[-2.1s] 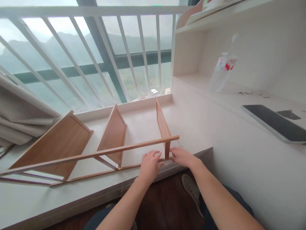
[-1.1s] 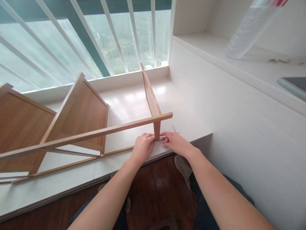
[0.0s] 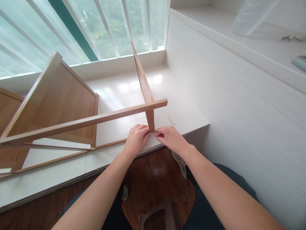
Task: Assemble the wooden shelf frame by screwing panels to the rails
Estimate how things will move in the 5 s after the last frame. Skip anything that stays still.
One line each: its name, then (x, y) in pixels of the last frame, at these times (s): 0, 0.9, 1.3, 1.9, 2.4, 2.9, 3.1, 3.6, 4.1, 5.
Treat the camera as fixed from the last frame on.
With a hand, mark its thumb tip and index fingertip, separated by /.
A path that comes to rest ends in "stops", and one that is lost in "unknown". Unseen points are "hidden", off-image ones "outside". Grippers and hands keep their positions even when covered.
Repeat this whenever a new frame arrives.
wooden shelf frame: (65, 107) (64, 108) (63, 109) (63, 109) (63, 108) (63, 108) (63, 108) (63, 107) (64, 107) (60, 113)
left hand: (150, 132)/(153, 133) (149, 133)/(153, 133) (149, 133)/(153, 134) (149, 133)/(153, 134) (149, 133)/(153, 133) (148, 133)/(151, 133) (148, 133)/(149, 133) (147, 134)/(149, 132) (146, 136)/(149, 135) (148, 146)/(149, 147)
right hand: (159, 137)/(155, 140) (158, 136)/(156, 138) (158, 135)/(156, 138) (158, 134)/(156, 127) (157, 134)/(155, 130) (158, 135)/(154, 129) (159, 135)/(156, 128) (172, 125)/(172, 123) (173, 127)/(174, 128) (171, 126)/(172, 128)

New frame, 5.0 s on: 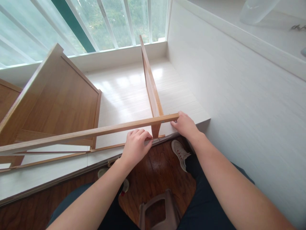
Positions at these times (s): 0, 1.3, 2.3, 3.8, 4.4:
wooden shelf frame: (60, 105) (59, 104) (59, 105) (60, 104) (67, 103)
metal hex key: hidden (174, 118) hidden hidden (171, 150)
left hand: (150, 140)/(151, 140) (170, 170)/(173, 172) (164, 144)/(164, 145) (167, 145)/(165, 148) (170, 150)/(170, 152)
right hand: (172, 121)/(173, 122) (174, 123)/(174, 124) (174, 123)/(175, 125) (173, 127)/(173, 129) (177, 153)/(177, 154)

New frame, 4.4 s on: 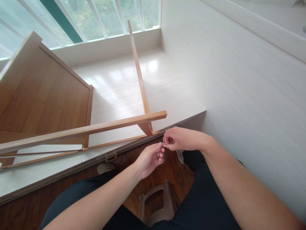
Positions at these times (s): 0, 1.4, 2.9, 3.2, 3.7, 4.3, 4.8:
metal hex key: (164, 144) (155, 142) stops
left hand: (163, 144)/(164, 146) (161, 145)/(159, 150) stops
right hand: (171, 147)/(170, 148) (158, 152)/(167, 154) (161, 151)/(166, 154) (162, 153)/(168, 155) (159, 155)/(168, 157) (157, 157)/(164, 159) (158, 156)/(164, 158)

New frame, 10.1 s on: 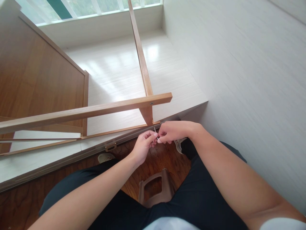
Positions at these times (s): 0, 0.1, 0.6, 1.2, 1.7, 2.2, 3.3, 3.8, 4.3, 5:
right hand: (161, 143)/(169, 145) (160, 143)/(169, 145) (160, 141)/(169, 144) (160, 140)/(168, 142) (161, 144)/(169, 144) (160, 144)/(169, 144) (157, 142)/(168, 144) (159, 141)/(169, 144) (160, 141)/(169, 144) (165, 137)/(167, 142)

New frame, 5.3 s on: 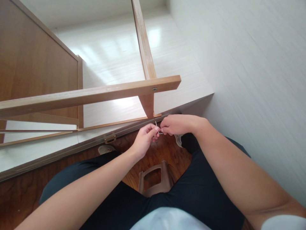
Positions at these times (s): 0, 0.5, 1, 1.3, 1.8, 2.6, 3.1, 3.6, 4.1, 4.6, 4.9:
right hand: (165, 131)/(168, 136) (156, 136)/(170, 135) (161, 133)/(170, 136) (160, 133)/(168, 136) (158, 134)/(167, 138) (159, 138)/(171, 137) (157, 139)/(171, 139) (155, 138)/(169, 140) (162, 134)/(171, 139) (160, 135)/(171, 136) (159, 135)/(171, 137)

